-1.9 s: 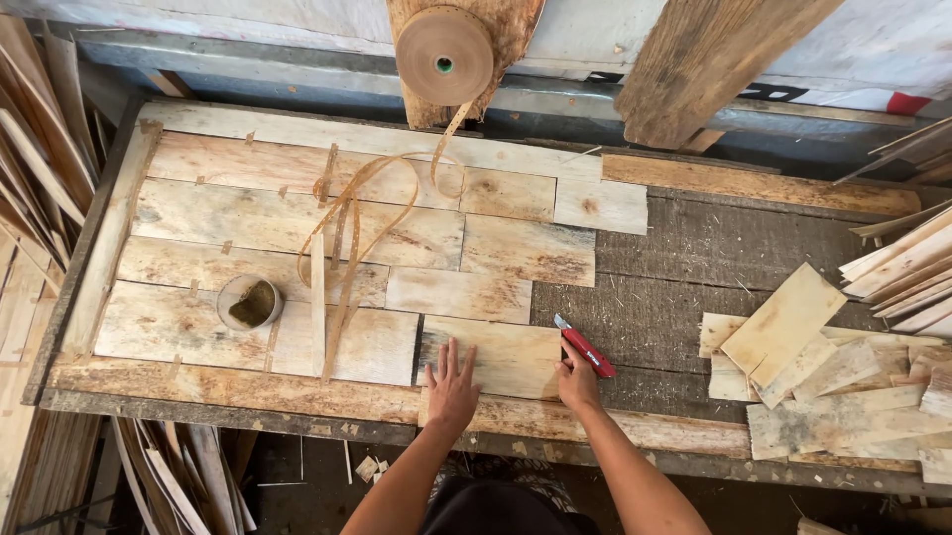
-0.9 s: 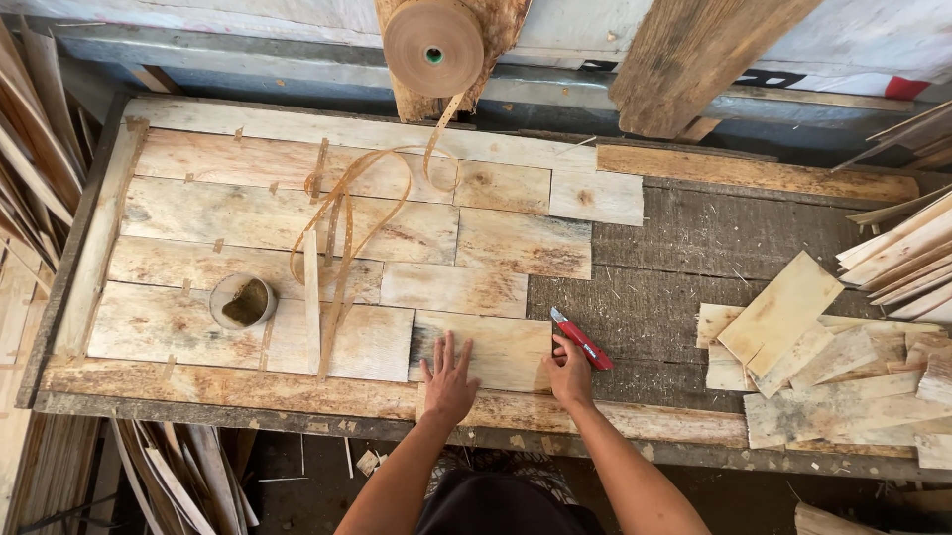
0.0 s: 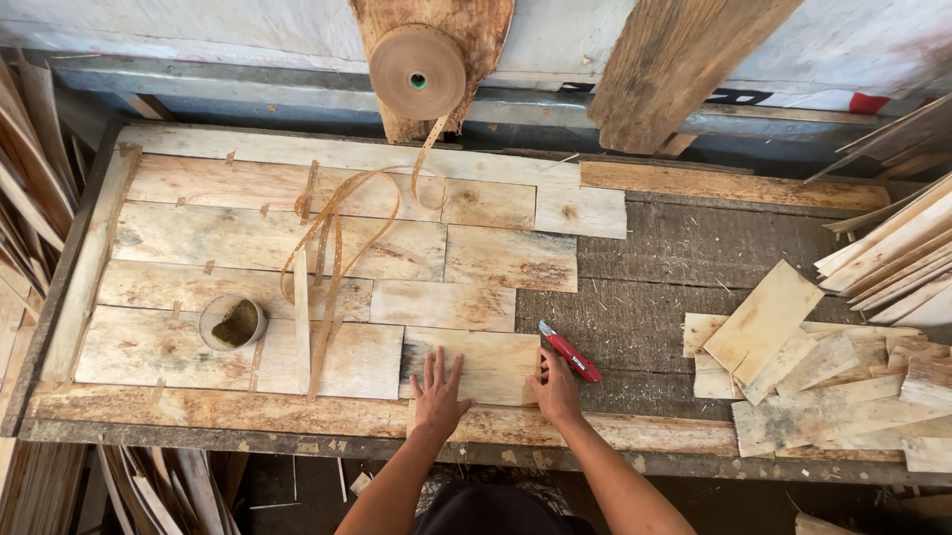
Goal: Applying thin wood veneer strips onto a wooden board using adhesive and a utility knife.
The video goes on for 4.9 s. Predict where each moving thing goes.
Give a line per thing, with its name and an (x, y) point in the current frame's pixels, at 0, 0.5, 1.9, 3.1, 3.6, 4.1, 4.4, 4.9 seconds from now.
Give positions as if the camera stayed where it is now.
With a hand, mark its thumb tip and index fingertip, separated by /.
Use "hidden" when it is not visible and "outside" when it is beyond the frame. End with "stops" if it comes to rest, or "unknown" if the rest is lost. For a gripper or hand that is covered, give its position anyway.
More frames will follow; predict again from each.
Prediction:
clear plastic cup with brown sponge: (232, 322) (232, 322) (232, 322) (232, 322) (232, 322) (232, 322) (227, 320) (330, 309)
short piece of brown paper tape: hidden hidden hidden hidden (308, 324) (229, 332) (231, 332) (284, 322)
left hand: (476, 401)/(460, 352) (470, 400)/(457, 352) (335, 359)/(329, 363) (322, 343)/(310, 339) (283, 338)/(291, 344) (230, 336)/(242, 339) (239, 338)/(250, 343) (286, 325)/(299, 330)
right hand: (527, 378)/(541, 347) (537, 377)/(543, 353) (420, 352)/(424, 337) (335, 344)/(342, 348) (332, 335)/(336, 329) (313, 348)/(322, 351) (273, 333)/(291, 312) (370, 317)/(379, 306)

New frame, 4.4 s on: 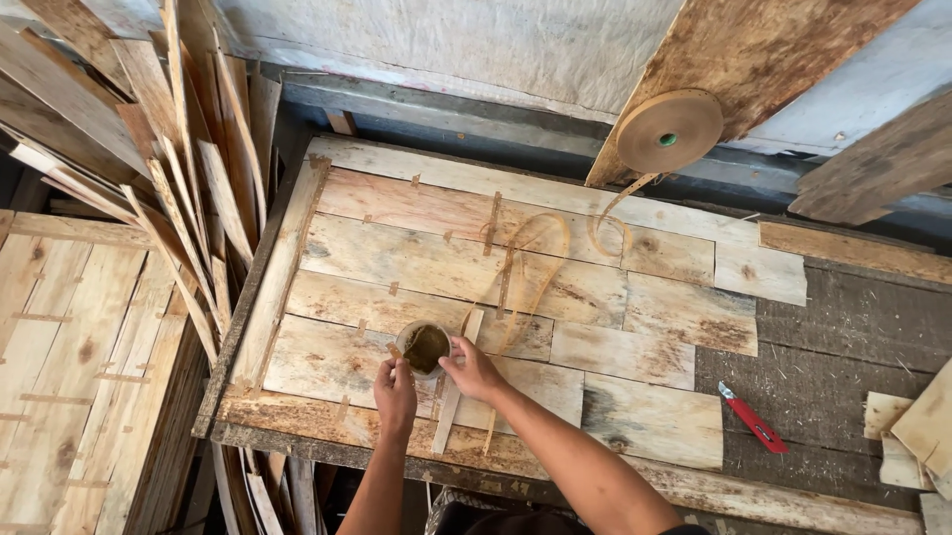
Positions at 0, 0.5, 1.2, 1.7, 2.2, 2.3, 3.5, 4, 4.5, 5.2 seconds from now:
clear plastic cup with brown sponge: (424, 349) (517, 348) (662, 351) (664, 354) (664, 354) (664, 354) (653, 347) stops
short piece of brown paper tape: (394, 352) (458, 352) (579, 379) (645, 392) (660, 373) (663, 369) (655, 351) stops
left hand: (403, 359)/(410, 365) (462, 356)/(471, 361) (591, 382)/(589, 383) (645, 397)/(640, 400) (649, 382)/(643, 381) (649, 377)/(645, 375) (641, 357)/(639, 340) (643, 358)/(640, 337) (647, 356)/(641, 337) (662, 377)/(638, 354)
right hand: (441, 360)/(451, 338) (538, 356)/(546, 344) (673, 371)/(683, 364) (655, 393)/(646, 391) (674, 367)/(673, 357) (679, 362)/(679, 352) (647, 354)/(665, 353) (644, 355)/(663, 351) (651, 352)/(671, 355) (654, 349)/(674, 354)

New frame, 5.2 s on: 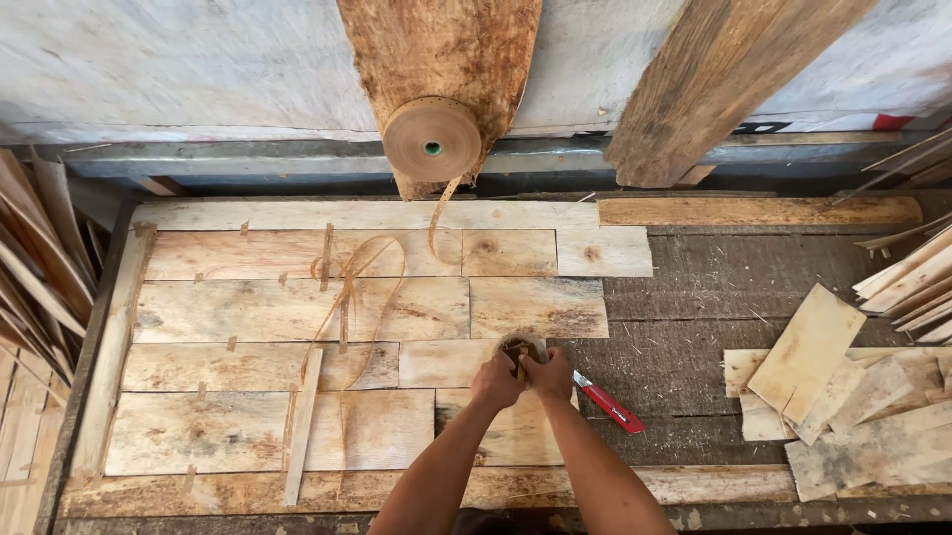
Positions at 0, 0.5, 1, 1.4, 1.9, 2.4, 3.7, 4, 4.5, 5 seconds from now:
short piece of brown paper tape: (521, 360) (512, 366) (516, 366) (514, 370) (512, 375) (508, 373) (482, 342) (482, 317) (499, 282) (493, 300)
left hand: (526, 384)/(504, 365) (505, 381)/(492, 375) (508, 360)/(508, 392) (507, 375)/(506, 391) (505, 391)/(503, 405) (495, 393)/(494, 406) (471, 367)/(474, 381) (464, 338)/(460, 358) (475, 303)/(474, 285) (454, 292)/(450, 269)
right hand: (520, 357)/(545, 356) (523, 353)/(545, 355) (521, 353)/(543, 353) (518, 355)/(540, 355) (519, 355)/(541, 357) (526, 344)/(539, 353) (497, 314)/(502, 313) (504, 290)/(507, 288) (522, 278)/(523, 280) (496, 305)/(496, 307)

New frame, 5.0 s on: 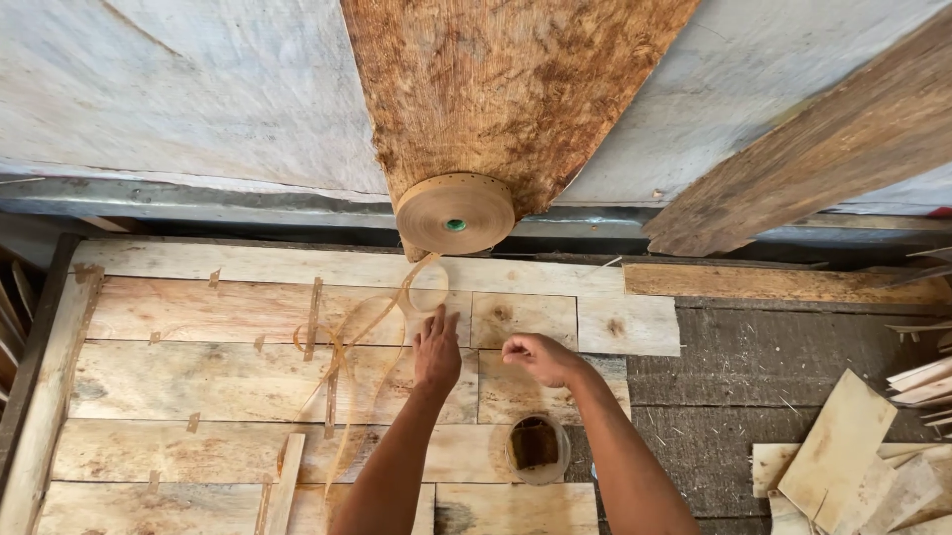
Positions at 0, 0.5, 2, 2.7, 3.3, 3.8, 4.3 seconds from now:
short piece of brown paper tape: (501, 354) (482, 332) (478, 323) stops
left hand: (456, 339)/(453, 312) (462, 347)/(461, 319) (457, 352)/(478, 309) stops
right hand: (505, 361)/(504, 361) (486, 315)/(489, 316) (480, 294)/(485, 293) stops

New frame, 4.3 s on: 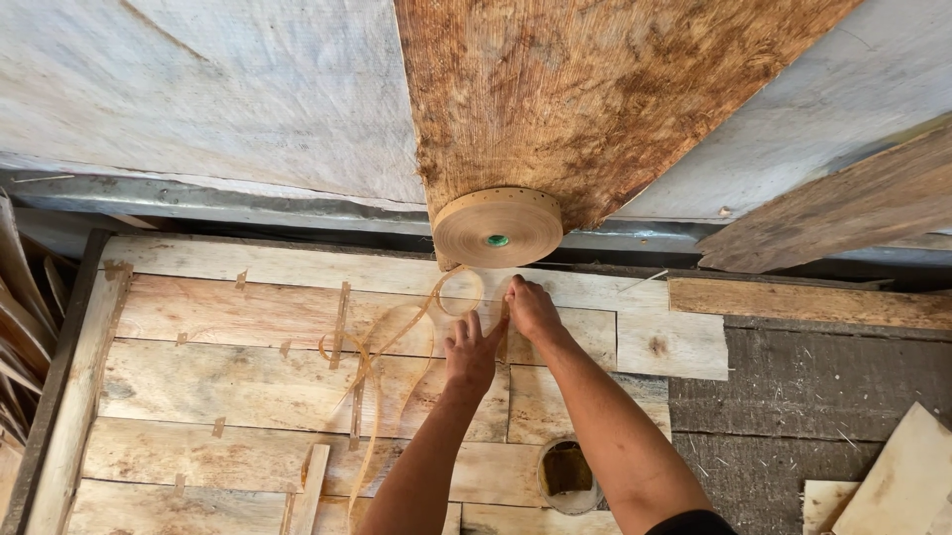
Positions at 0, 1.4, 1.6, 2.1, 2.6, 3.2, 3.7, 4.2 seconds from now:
left hand: (480, 358)/(504, 315) (478, 354)/(504, 312) (482, 350)/(500, 318) (481, 350)/(502, 325) (490, 352)/(498, 331) (492, 350)/(489, 335) stops
right hand: (505, 295)/(512, 296) (508, 298)/(516, 292) (504, 302)/(520, 293) (502, 317)/(518, 297) (502, 332)/(515, 308) (501, 347)/(512, 313) (499, 340)/(520, 317) (500, 354)/(517, 322)

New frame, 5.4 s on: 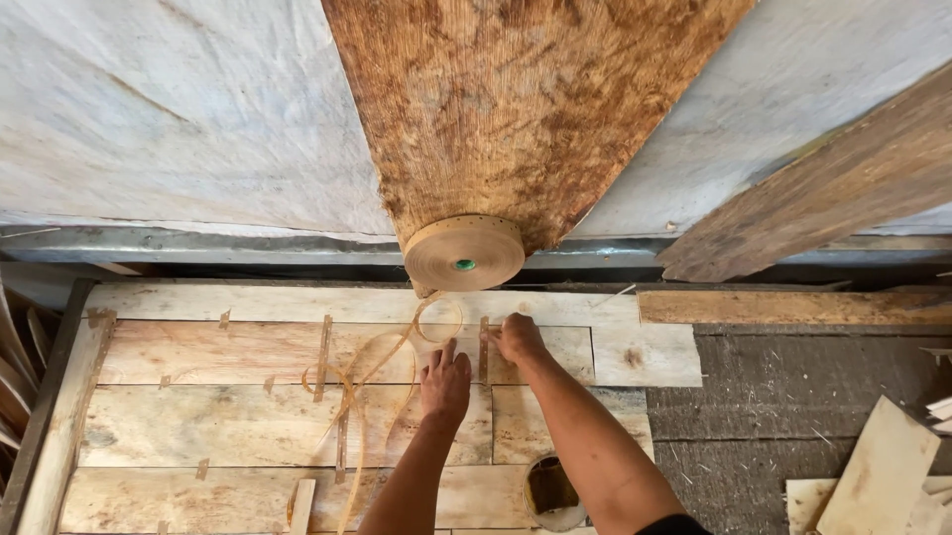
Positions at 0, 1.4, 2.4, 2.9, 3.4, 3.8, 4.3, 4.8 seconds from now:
long unrolled strand of brown paper tape: (354, 391) (354, 391) (358, 409) (351, 431) (351, 449) (351, 460) (362, 447) (358, 450)
left hand: (469, 375)/(464, 370) (461, 413)/(462, 399) outside/(324, 530) outside outside/(434, 527) outside outside outside
right hand: (478, 338)/(509, 343) (486, 359)/(492, 343) (468, 499)/(464, 485) (426, 530)/(425, 516) (458, 534)/outside outside outside/(467, 520) outside

